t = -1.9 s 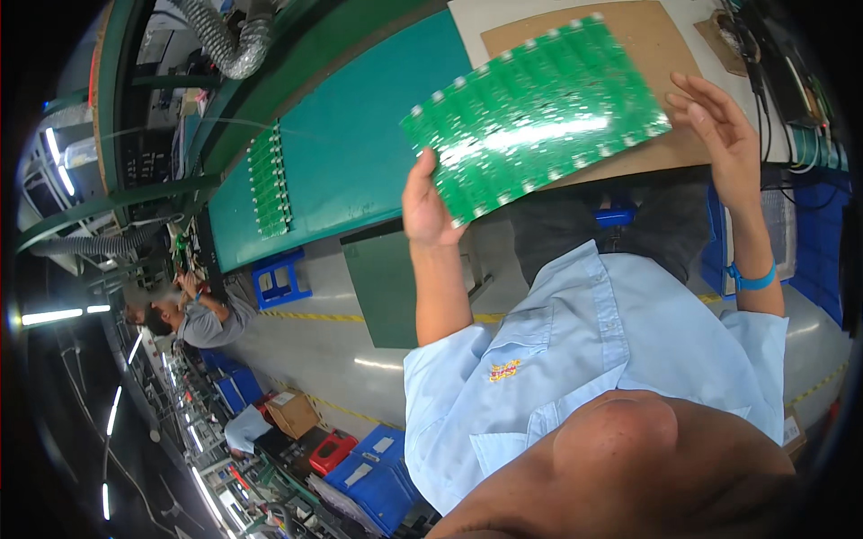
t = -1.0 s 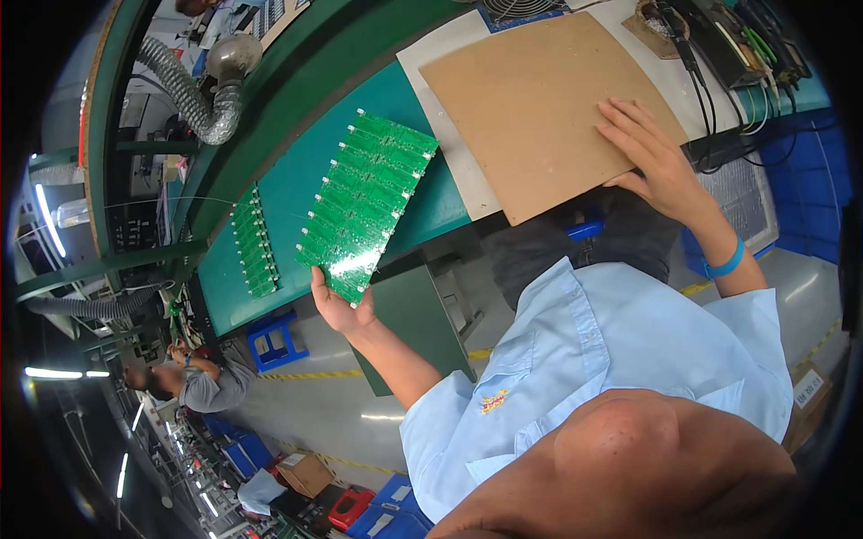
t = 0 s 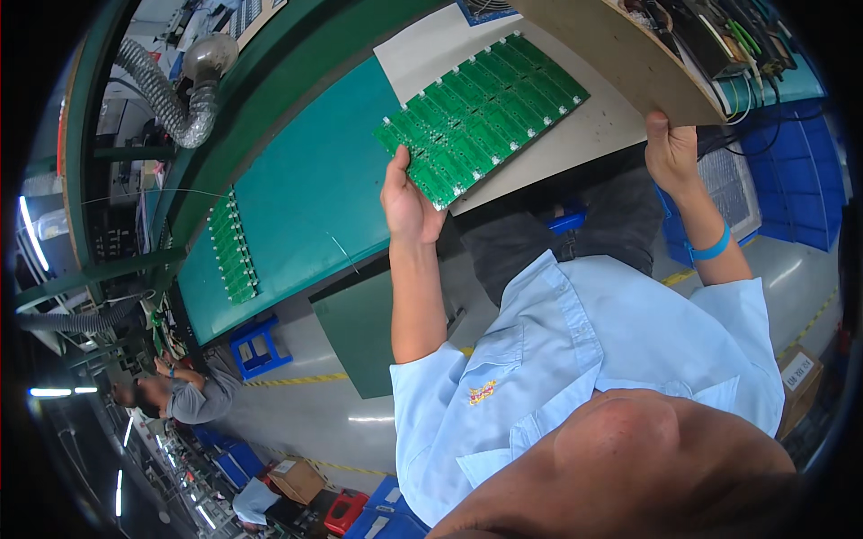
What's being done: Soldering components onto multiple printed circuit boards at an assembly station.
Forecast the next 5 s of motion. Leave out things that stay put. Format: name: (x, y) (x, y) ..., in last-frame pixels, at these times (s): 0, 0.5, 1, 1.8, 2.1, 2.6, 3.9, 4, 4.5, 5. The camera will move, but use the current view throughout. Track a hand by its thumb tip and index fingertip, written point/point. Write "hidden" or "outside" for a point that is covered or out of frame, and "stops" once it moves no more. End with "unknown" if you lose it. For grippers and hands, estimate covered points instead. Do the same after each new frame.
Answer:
green circuit board panel: (481, 116) (487, 105) (436, 149) hidden hidden hidden (535, 78) (535, 77) (525, 77) (521, 79)
brown cardboard sheet: (623, 51) (579, 77) (501, 117) (493, 136) (491, 133) (485, 131) (560, 127) (559, 125) (546, 121) (541, 123)
left hand: (398, 152)/(422, 126) (405, 149)/(429, 123) (372, 150)/(429, 114) (354, 171)/(423, 132) (360, 165)/(413, 129) (418, 160)/(449, 129) (550, 156)/(507, 107) (552, 157)/(510, 108) (542, 158)/(510, 105) (532, 155)/(501, 102)
right hand: (644, 112)/(635, 111) (612, 124)/(595, 89) (586, 147)/(567, 116) (567, 182)/(539, 150) (571, 184)/(542, 148) (570, 183)/(542, 144) (560, 170)/(550, 142) (563, 171)/(554, 142) (551, 206)/(542, 211) (557, 212)/(564, 230)

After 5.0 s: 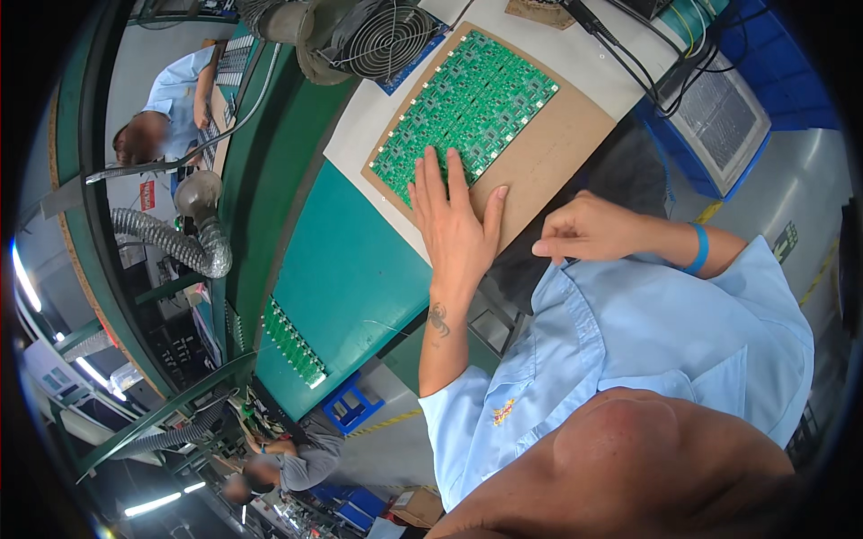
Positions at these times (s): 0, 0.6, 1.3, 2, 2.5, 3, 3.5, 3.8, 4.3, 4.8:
black soldering iron: (583, 16) (583, 16) (583, 16) (583, 16) outside outside (664, 44) (641, 69) (656, 61) (688, 83)
thin silver solder wire: hidden hidden hidden hidden hidden hidden (311, 300) (332, 256) (340, 208) (345, 122)
left hand: (502, 191)/(451, 154) (448, 223)/(423, 203) (448, 221)/(426, 201) (399, 333)/(385, 315) (411, 337)/(406, 317) (405, 314)/(400, 311) (510, 194)/(503, 189) (567, 170)/(564, 167) (541, 132)/(542, 127) (518, 92)/(515, 90)
right hand: (542, 241)/(557, 252) (556, 106)/(551, 96) (555, 99)/(547, 92) (609, 76)/(590, 44) (626, 13)/(582, 4) (658, 26)/outside (667, 64)/(657, 25) (624, 107)/(632, 57) (629, 108)/(635, 60) (680, 119)/(664, 77)

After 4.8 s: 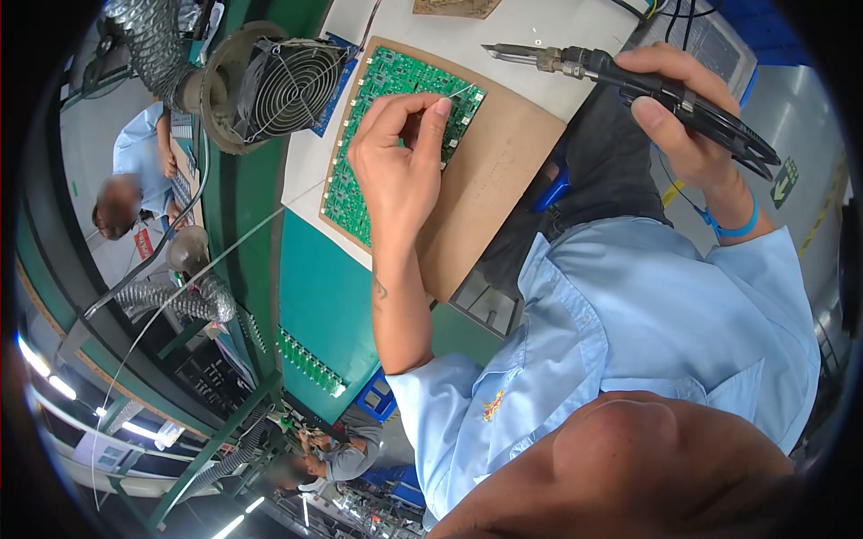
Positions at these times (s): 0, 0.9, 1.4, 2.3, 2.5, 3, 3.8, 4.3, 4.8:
black soldering iron: (636, 89) (608, 102) (594, 99) (588, 114) (587, 117) (583, 89) (593, 144) (583, 148) (578, 145)
thin silver solder wire: (270, 218) (283, 220) (288, 233) (290, 232) (287, 232) (283, 238) (283, 257) (277, 249) (283, 255)
left hand: (441, 111)/(439, 109) (447, 114)/(445, 119) (449, 115)/(445, 119) (455, 107)/(454, 106) (456, 108)/(456, 107) (452, 114)/(455, 108) (441, 130)/(440, 127) stops
right hand: (639, 113)/(613, 60) (598, 130)/(582, 102) (587, 129)/(569, 101) (586, 149)/(564, 112) (588, 153)/(565, 114) (582, 115)/(560, 76) (593, 166)/(568, 130) (581, 170)/(554, 134) (580, 175)/(549, 131)

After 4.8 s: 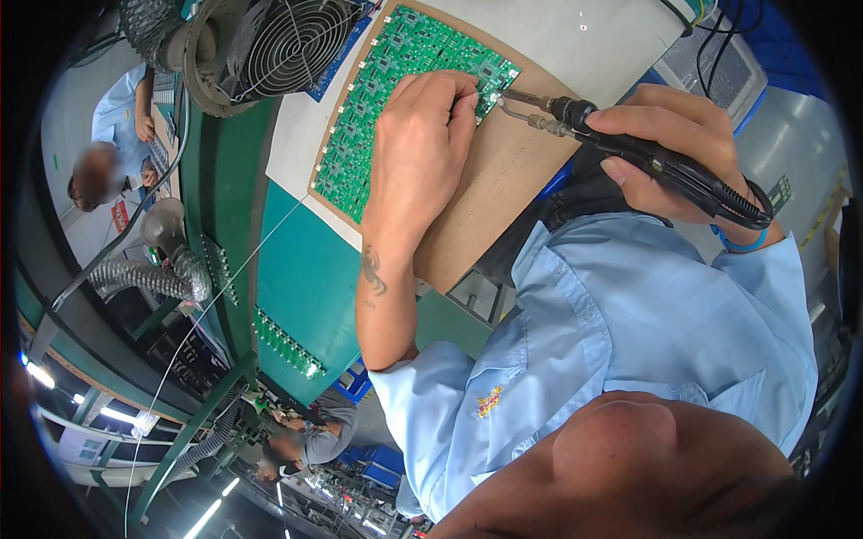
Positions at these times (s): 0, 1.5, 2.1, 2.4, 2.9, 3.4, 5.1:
black soldering iron: (636, 147) (664, 129) (674, 81) (639, 161) (621, 170) (614, 164) (615, 175)
thin silver solder wire: (270, 234) (311, 333) (244, 217) (247, 205) (258, 218) (267, 224) (259, 225)
left hand: (468, 105)/(468, 100) (525, 187)/(519, 186) (438, 139)/(433, 135) (437, 126)/(436, 123) (445, 127)/(443, 126) (446, 127)/(445, 126) (460, 124)/(459, 115)
right hand: (616, 173)/(593, 123) (650, 152)/(639, 109) (627, 76)/(612, 24) (622, 178)/(605, 139) (604, 185)/(580, 148) (601, 183)/(574, 145) (600, 192)/(575, 154)

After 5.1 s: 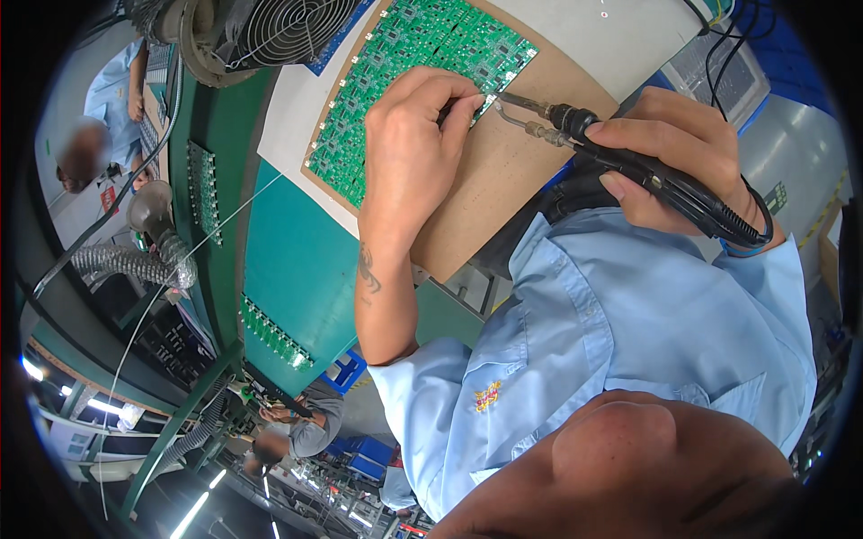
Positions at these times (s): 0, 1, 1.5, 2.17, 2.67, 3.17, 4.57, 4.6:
black soldering iron: (631, 160) (654, 68) (615, 177) (607, 177) (601, 182) (604, 187) (597, 191) (597, 191)
thin silver solder wire: (249, 201) (258, 235) (245, 202) (256, 220) (247, 202) (253, 212) (262, 247) (267, 252)
left hand: (468, 103)/(467, 93) (430, 128)/(421, 127) (442, 129)/(440, 127) (442, 134)/(442, 131) (449, 128)/(449, 120) (450, 127)/(452, 118) (431, 149)/(430, 143) (432, 149)/(431, 143)
right hand: (614, 177)/(593, 136) (605, 87)/(589, 34) (598, 189)/(581, 156) (588, 191)/(567, 157) (587, 197)/(566, 163) (588, 199)/(567, 166) (584, 204)/(562, 171) (584, 204)/(562, 171)

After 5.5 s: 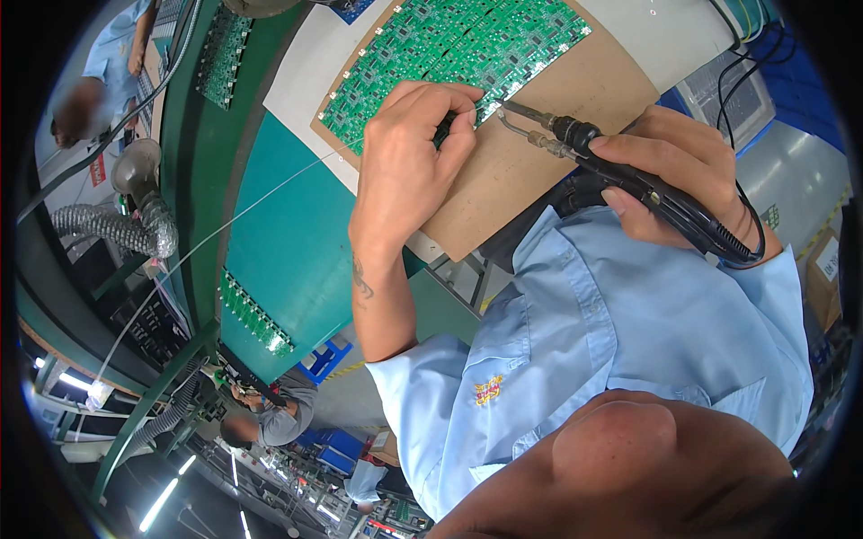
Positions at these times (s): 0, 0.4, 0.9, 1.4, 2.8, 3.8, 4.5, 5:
black soldering iron: (631, 174) (626, 180) (630, 183) (700, 40) (610, 190) hidden (659, 113) (684, 74)
thin silver solder wire: (263, 198) (264, 201) (259, 189) (258, 211) (261, 210) (257, 189) (248, 208) hidden
left hand: (466, 118)/(468, 113) (472, 116)/(474, 108) (469, 115)/(471, 107) (469, 114)/(472, 108) (447, 134)/(453, 125) (454, 125)/(461, 115) (455, 125)/(462, 112) (392, 144)/(392, 129)
right hand: (611, 188)/(594, 149) (612, 197)/(598, 153) (614, 195)/(601, 156) (656, 12)/outside (595, 204)/(575, 163) unknown

